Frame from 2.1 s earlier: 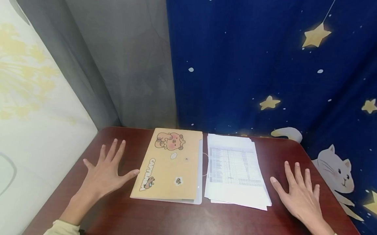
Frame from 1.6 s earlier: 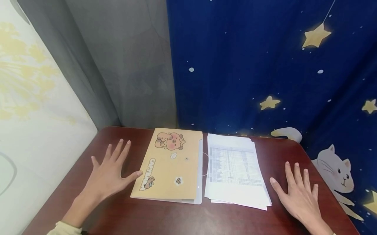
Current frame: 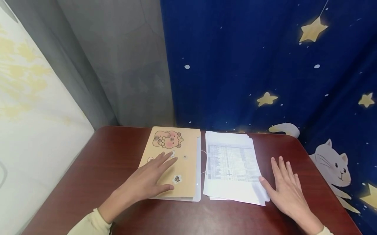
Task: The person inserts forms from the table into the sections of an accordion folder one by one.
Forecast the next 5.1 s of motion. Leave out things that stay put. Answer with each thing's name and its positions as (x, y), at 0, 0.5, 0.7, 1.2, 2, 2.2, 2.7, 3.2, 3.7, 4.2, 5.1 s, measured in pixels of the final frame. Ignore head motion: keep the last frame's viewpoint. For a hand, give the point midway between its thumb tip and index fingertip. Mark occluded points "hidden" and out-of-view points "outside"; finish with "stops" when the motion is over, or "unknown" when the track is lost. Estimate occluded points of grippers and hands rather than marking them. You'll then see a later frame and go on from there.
white printed form: (233, 165) (233, 165) (233, 165) (233, 165) (233, 165) (233, 165) (233, 165) (233, 165) (233, 163) (235, 163) (232, 154)
left hand: (171, 173) (175, 184) (174, 185) (172, 189) (171, 183) (171, 181) (165, 176) (152, 164) stops

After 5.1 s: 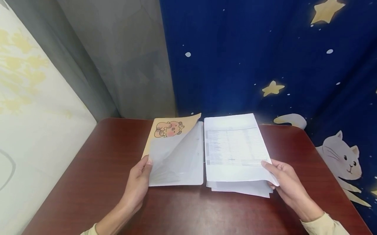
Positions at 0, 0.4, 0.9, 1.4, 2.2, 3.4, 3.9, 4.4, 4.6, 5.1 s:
white printed form: (235, 148) (227, 147) (225, 148) (225, 148) (226, 148) (214, 146) (210, 145) (207, 145) (205, 146) (202, 147)
right hand: (257, 161) (249, 161) (245, 161) (244, 162) (244, 162) (234, 159) (228, 158) (225, 158) (224, 158) (220, 158)

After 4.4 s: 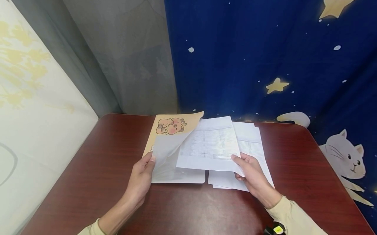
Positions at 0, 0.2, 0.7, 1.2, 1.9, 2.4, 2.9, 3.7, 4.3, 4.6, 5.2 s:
white printed form: (209, 143) (208, 143) (204, 144) (201, 145) (196, 145) (193, 146) (190, 146) (185, 148) (182, 148) stops
right hand: (227, 156) (226, 156) (222, 156) (218, 156) (212, 155) (207, 154) (202, 153) (192, 151) (188, 155) stops

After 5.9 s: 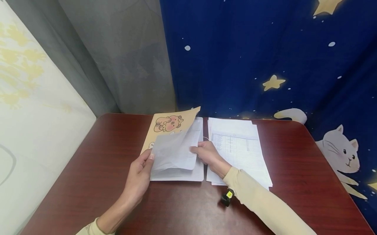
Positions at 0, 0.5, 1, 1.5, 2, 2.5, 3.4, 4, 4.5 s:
right hand: (186, 150) (183, 150) (190, 143) (204, 147) (225, 155) (242, 166) (261, 169) stops

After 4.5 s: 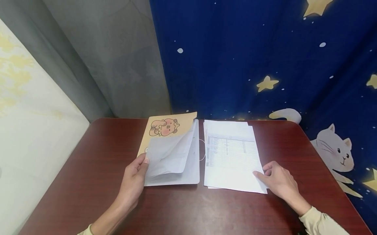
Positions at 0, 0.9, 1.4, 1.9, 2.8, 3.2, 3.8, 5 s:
white printed form: (234, 155) (239, 155) (240, 153) (241, 148) (229, 143) (221, 142) (212, 146) (202, 145)
right hand: (257, 172) (261, 173) (261, 171) (262, 167) (254, 165) (246, 164) (235, 165) (225, 162)

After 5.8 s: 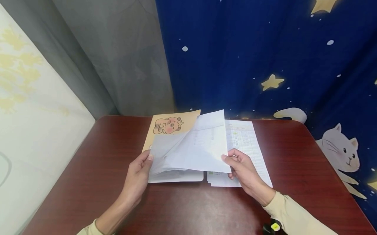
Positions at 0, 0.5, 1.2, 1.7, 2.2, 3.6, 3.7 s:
white printed form: (199, 142) (192, 143) (186, 145) (182, 147) (179, 148) stops
right hand: (220, 159) (213, 159) (202, 158) (195, 158) (190, 158) (187, 157) (188, 155)

